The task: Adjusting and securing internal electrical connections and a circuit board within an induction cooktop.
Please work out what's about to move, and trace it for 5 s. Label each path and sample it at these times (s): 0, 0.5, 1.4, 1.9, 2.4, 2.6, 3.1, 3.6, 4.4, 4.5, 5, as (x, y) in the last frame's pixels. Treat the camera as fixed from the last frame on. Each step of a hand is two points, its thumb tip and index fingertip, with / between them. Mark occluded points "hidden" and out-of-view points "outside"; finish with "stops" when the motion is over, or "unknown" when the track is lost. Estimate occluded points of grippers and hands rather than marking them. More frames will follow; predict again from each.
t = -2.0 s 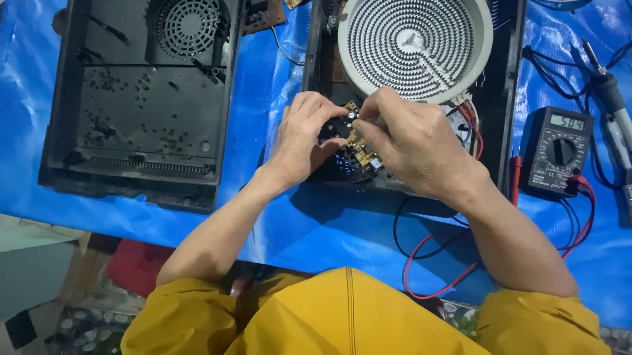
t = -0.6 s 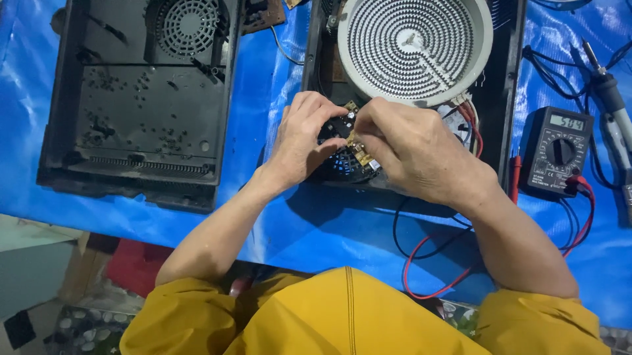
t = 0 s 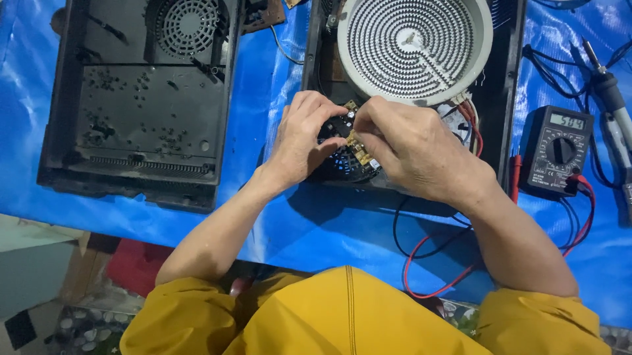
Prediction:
right hand: (359, 132)/(365, 134) (355, 133)/(363, 130) (366, 130)/(371, 121) (376, 120)/(380, 109) (373, 118)/(377, 108) (369, 120)/(375, 112) (369, 123)/(374, 113) (370, 118)/(376, 115) (369, 120)/(375, 119) (369, 121)/(376, 116) (370, 118)/(376, 113)

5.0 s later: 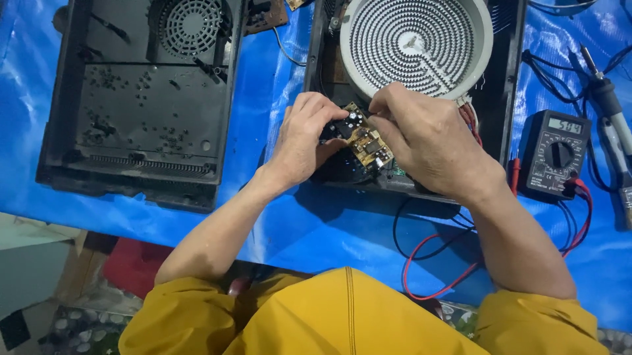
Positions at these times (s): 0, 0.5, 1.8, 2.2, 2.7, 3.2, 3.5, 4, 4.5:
clear-handled screwdriver: hidden (373, 136) (412, 117) (411, 107) (407, 111) (408, 112) (408, 112) (406, 117) (404, 119)
right hand: (372, 120)/(379, 115) (371, 123)/(375, 123) (413, 122)/(419, 95) (410, 97)/(424, 84) (411, 96)/(418, 93) (408, 97)/(415, 95) (406, 98)/(413, 95) (401, 105)/(408, 103) (398, 110)/(404, 106)

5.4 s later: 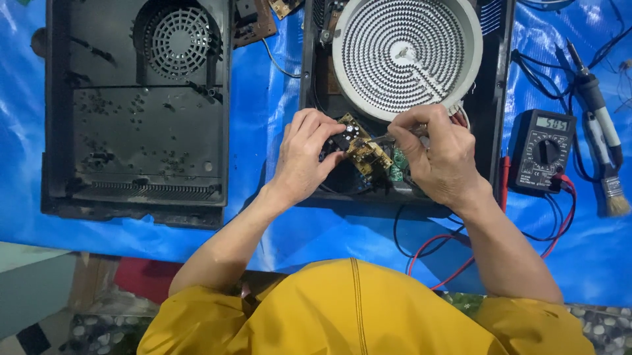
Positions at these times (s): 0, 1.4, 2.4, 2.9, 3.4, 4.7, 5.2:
clear-handled screwdriver: (401, 135) (400, 137) (400, 135) (418, 141) (415, 146) (412, 150) (405, 156)
right hand: (397, 124)/(402, 123) (391, 131)/(397, 127) (395, 124)/(402, 122) (408, 139)/(420, 127) (401, 142)/(409, 132) (400, 144)/(406, 140) (399, 148)/(396, 141)

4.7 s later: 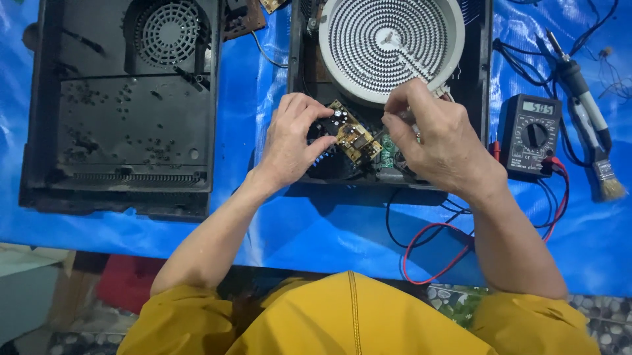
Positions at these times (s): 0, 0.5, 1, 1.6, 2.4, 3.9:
clear-handled screwdriver: (399, 120) (391, 124) (385, 129) (388, 124) stops
right hand: (387, 116)/(392, 110) (385, 117)/(382, 108) (378, 127)/(371, 108) (375, 125)/(380, 108) (377, 123)/(387, 115) (374, 123)/(385, 116)

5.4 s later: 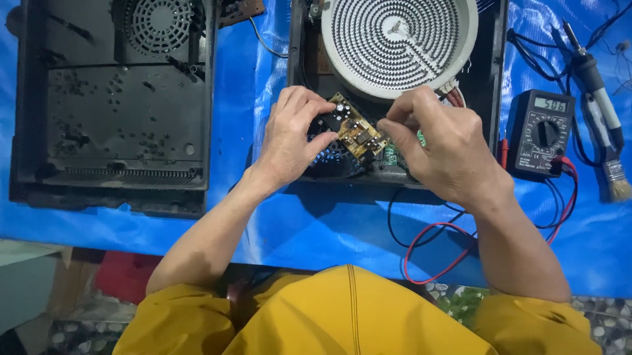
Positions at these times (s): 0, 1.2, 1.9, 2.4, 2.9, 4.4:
small yellow circuit board: (353, 128) (353, 128) (352, 129) (353, 131) (357, 141) (357, 141)
left hand: (336, 135)/(332, 108) (336, 134)/(332, 108) (335, 134)/(332, 109) (337, 136)/(332, 104) outside (331, 194)/(358, 150)
right hand: (383, 126)/(396, 118) (382, 127)/(395, 120) (382, 128)/(397, 122) (385, 129)/(396, 122) (394, 117)/(403, 107) (385, 123)/(387, 105)

